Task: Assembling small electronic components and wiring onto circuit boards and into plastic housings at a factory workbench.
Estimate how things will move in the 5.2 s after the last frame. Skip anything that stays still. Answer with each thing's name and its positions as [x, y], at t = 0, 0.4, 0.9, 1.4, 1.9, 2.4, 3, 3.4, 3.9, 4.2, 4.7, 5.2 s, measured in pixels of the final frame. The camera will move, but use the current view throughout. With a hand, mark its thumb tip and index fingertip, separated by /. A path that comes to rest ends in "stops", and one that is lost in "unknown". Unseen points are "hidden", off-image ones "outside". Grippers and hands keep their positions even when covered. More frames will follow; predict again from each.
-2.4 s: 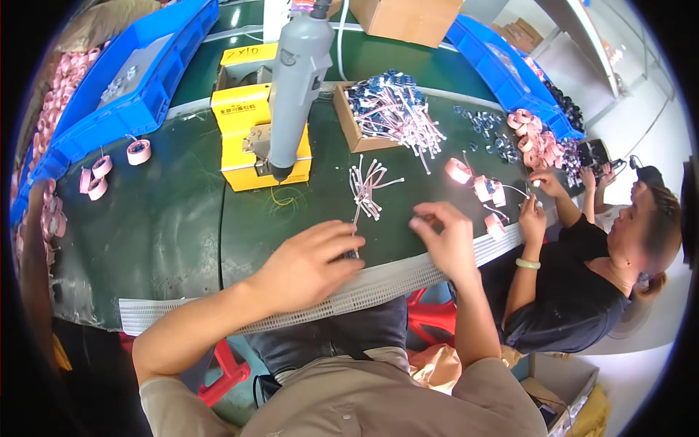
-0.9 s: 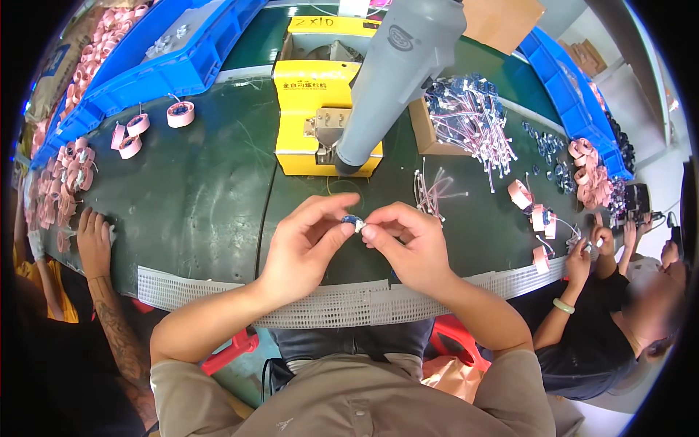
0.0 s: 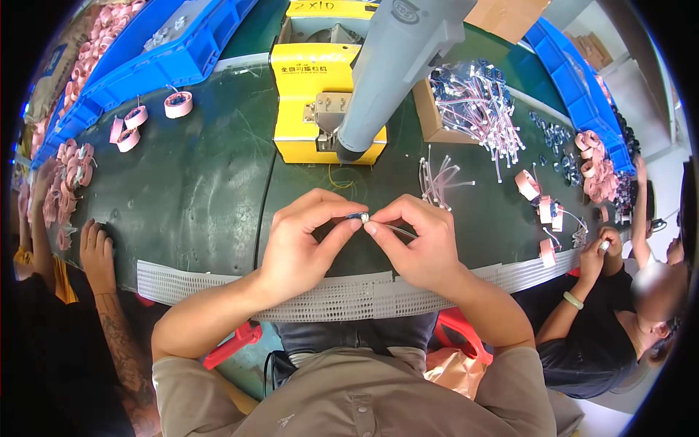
small blue circuit board: [356, 217] [366, 253] [434, 146] hidden hidden hidden hidden hidden hidden hidden hidden hidden
pink and white connector wire: [398, 229] [379, 253] [452, 156] hidden hidden hidden hidden hidden hidden hidden hidden hidden
small blue circuit board: hidden [404, 263] [404, 263] [385, 245] [364, 225] [373, 219] [376, 223] [375, 226] [390, 265] [392, 250] [494, 71] hidden
pink and white connector wire: hidden hidden hidden [430, 189] [443, 195] [405, 224] [408, 228] [403, 232] [390, 264] [394, 246] [506, 82] hidden
handful of blue circuit boards: [550, 133] [550, 133] [550, 133] [550, 133] [550, 133] [550, 133] [550, 133] [550, 133] [550, 133] [550, 133] [550, 133] [556, 147]
left hand: [352, 223]/[361, 210] [358, 258]/[372, 242] [374, 258]/[382, 200] [391, 276]/[407, 261] [373, 237]/[385, 218] [366, 226]/[373, 200] [369, 228]/[374, 213] [368, 230]/[372, 217] [373, 264]/[380, 260] [374, 250]/[384, 238] [365, 239]/[372, 219] [369, 239]/[374, 228]
right hand: [371, 226]/[378, 222] [374, 260]/[384, 250] [440, 158]/[441, 154] [433, 193]/[428, 179] [442, 180]/[430, 169] [388, 229]/[387, 220] [387, 232]/[394, 229] [386, 235]/[393, 234] [388, 273]/[394, 259] [391, 257]/[397, 245] [494, 76]/[501, 71] [530, 110]/[560, 117]

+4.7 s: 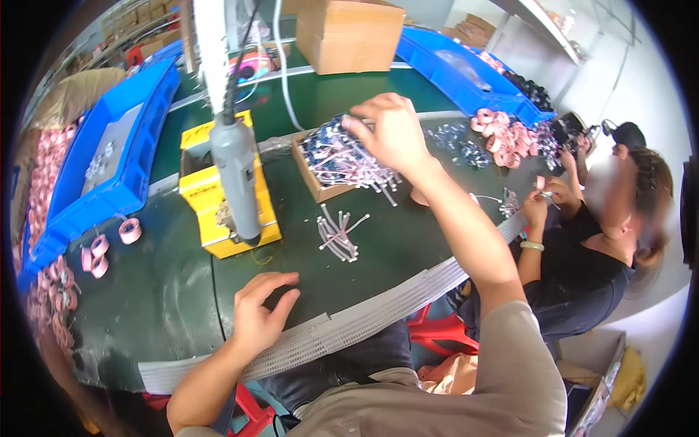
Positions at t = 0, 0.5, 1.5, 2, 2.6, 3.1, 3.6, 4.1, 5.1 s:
handful of blue circuit boards: [448, 138] [454, 143] [454, 136] [454, 130] [296, 296] stops
small blue circuit board: hidden hidden hidden hidden hidden [278, 285] [272, 268] [268, 262] [277, 270]
pink and white connector wire: hidden hidden hidden hidden hidden [322, 241] [312, 250] [303, 263] [303, 268]
left hand: [296, 295]/[294, 278] [300, 294]/[299, 284] [314, 277]/[314, 273] [288, 266]/[286, 263] [279, 310]/[274, 274] [275, 291]/[278, 280] [277, 275]/[276, 264] [267, 270]/[263, 258] [276, 279]/[272, 267]
right hand: [351, 123]/[358, 114] [417, 124]/[450, 114] [456, 128]/[454, 122] [439, 108]/[433, 117] [335, 251]/[326, 238] [321, 231]/[310, 212] [307, 256]/[299, 249] [286, 268]/[285, 263] [289, 269]/[294, 265]

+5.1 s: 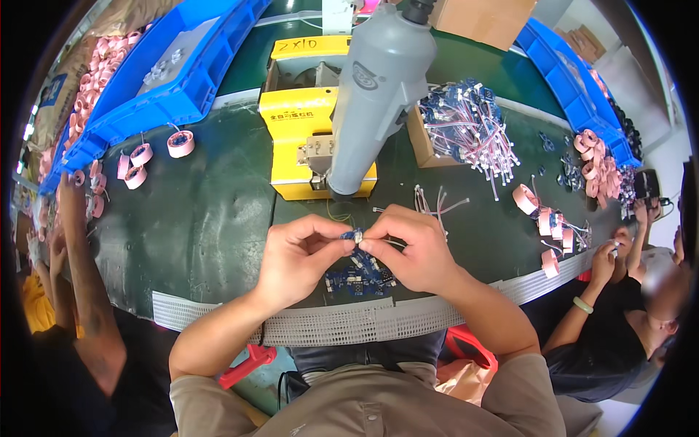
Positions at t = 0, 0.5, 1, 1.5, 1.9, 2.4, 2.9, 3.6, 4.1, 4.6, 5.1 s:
small blue circuit board: [352, 235] [366, 243] [461, 123] hidden hidden hidden hidden hidden hidden hidden hidden
pink and white connector wire: [384, 241] [397, 240] [473, 137] hidden hidden hidden hidden hidden hidden hidden hidden
small blue circuit board: hidden hidden [332, 272] [332, 268] [347, 232] [347, 233] [352, 238] [381, 226] hidden hidden hidden
pink and white connector wire: hidden hidden [401, 214] [384, 210] [379, 234] [385, 237] [385, 242] [417, 239] hidden hidden hidden
small blue circuit board: hidden hidden hidden hidden hidden hidden hidden hidden [357, 277] [345, 238] [350, 229]
pink and white connector wire: hidden hidden hidden hidden hidden hidden hidden hidden [408, 227] [400, 232] [386, 235]
left hand: [347, 245]/[348, 230] [359, 257]/[360, 241] [338, 288]/[344, 259] [322, 277]/[334, 266] [348, 238]/[356, 219] [346, 239]/[341, 226] [349, 246]/[344, 238] [364, 264]/[363, 232] [356, 291]/[365, 263] [346, 247]/[349, 232] [349, 236]/[352, 222]
right hand: [368, 238]/[374, 235] [378, 246]/[382, 240] [462, 132]/[467, 115] [384, 211]/[386, 207] [371, 242]/[366, 228] [367, 239]/[367, 232] [368, 246]/[370, 238] [398, 233]/[403, 226] [414, 176]/[421, 166] [393, 212]/[397, 205] [372, 237]/[367, 228]

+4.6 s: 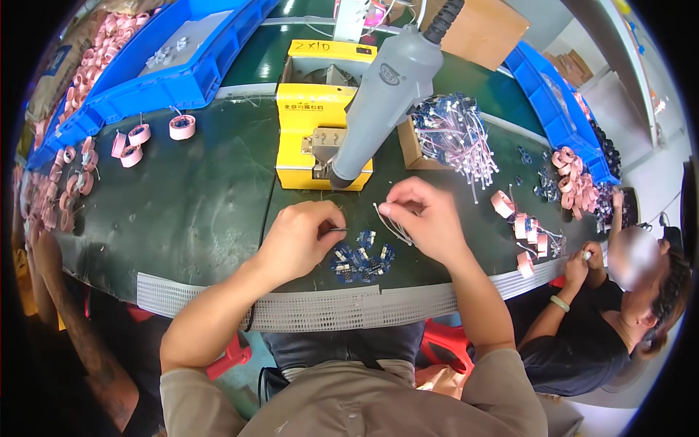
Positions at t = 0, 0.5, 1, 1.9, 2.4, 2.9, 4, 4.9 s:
small blue circuit board: [337, 229] [344, 219] [344, 222] [389, 206] hidden hidden hidden hidden
pink and white connector wire: [390, 224] [378, 225] [378, 230] [426, 209] hidden hidden hidden hidden
small blue circuit board: hidden hidden hidden hidden [341, 261] [330, 255] [334, 218] [343, 224]
pink and white connector wire: hidden hidden hidden [397, 229] [397, 229] [389, 226] [375, 229] [381, 234]
left hand: [338, 238]/[342, 223] [342, 225]/[346, 213] [343, 229]/[343, 217] [366, 253]/[367, 217] [343, 274]/[355, 248] [333, 268]/[341, 240] [334, 230]/[335, 205] [341, 233]/[339, 221]
right hand: [384, 207]/[388, 201] [364, 227]/[360, 219] [360, 232]/[362, 229] [403, 216]/[406, 212] [427, 179]/[431, 167] [388, 200]/[387, 194] [360, 230]/[359, 224] [355, 235]/[361, 233]

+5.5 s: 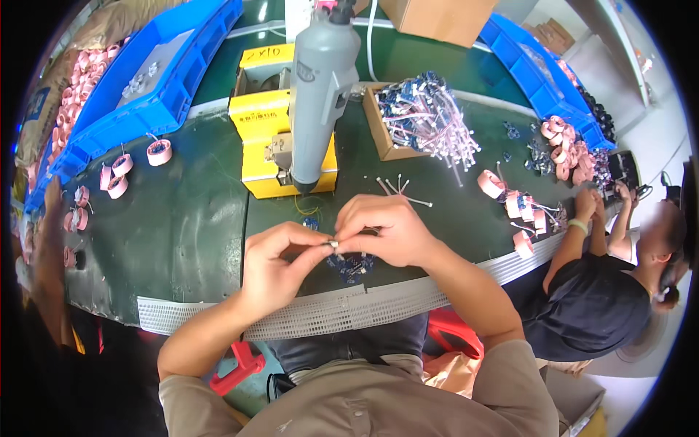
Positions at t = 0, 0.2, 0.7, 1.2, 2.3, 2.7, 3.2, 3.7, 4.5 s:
small blue circuit board: [330, 245] [410, 125] hidden hidden hidden hidden hidden hidden hidden
pink and white connector wire: [360, 235] [424, 140] hidden hidden hidden hidden hidden hidden hidden
small blue circuit board: hidden hidden [290, 266] [279, 258] [309, 229] [312, 227] [310, 228] [316, 235] [399, 127]
pink and white connector wire: [365, 225] [365, 225] [365, 225] [353, 210] [322, 237] [330, 234] [334, 235] [338, 238] [423, 143]
left hand: [328, 254]/[325, 243] [316, 253]/[319, 227] [295, 281]/[301, 264] [288, 272]/[297, 251] [292, 230]/[306, 208] [300, 227]/[307, 206] [309, 233]/[314, 218] [314, 240]/[316, 225] [318, 244]/[317, 214]
right hand: [342, 250]/[345, 241] [413, 130]/[415, 127] [379, 194]/[380, 188] [354, 213]/[359, 203] [315, 244]/[315, 238] [324, 242]/[318, 236] [327, 238]/[327, 234] [328, 243]/[332, 238] [401, 134]/[403, 130]

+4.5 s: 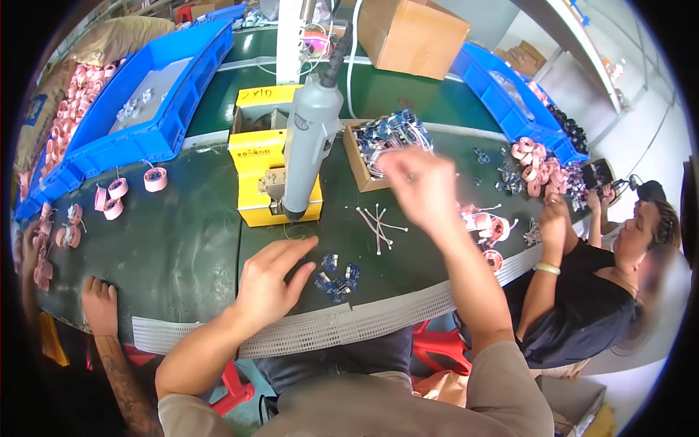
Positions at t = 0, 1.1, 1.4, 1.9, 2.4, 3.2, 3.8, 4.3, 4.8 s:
small blue circuit board: hidden hidden [310, 261] [309, 255] [310, 254] [314, 259] [325, 264] hidden hidden
pink and white connector wire: [371, 227] [381, 217] [384, 214] [337, 247] [337, 255] [341, 260] [355, 256] [376, 111] [443, 113]
left hand: [310, 265]/[310, 238] [290, 265]/[306, 248] [303, 265]/[313, 255] [307, 262]/[309, 239] [309, 261]/[313, 244] [315, 266]/[320, 251] [321, 275]/[322, 250] [324, 281]/[323, 272] [341, 379]/[355, 369]
right hand: [383, 166]/[385, 162] [366, 216]/[370, 213] [378, 191]/[379, 187] [327, 251]/[320, 248] [324, 260]/[320, 244] [327, 264]/[330, 261] [341, 268]/[342, 258] [384, 106]/[391, 104] [454, 125]/[456, 124]

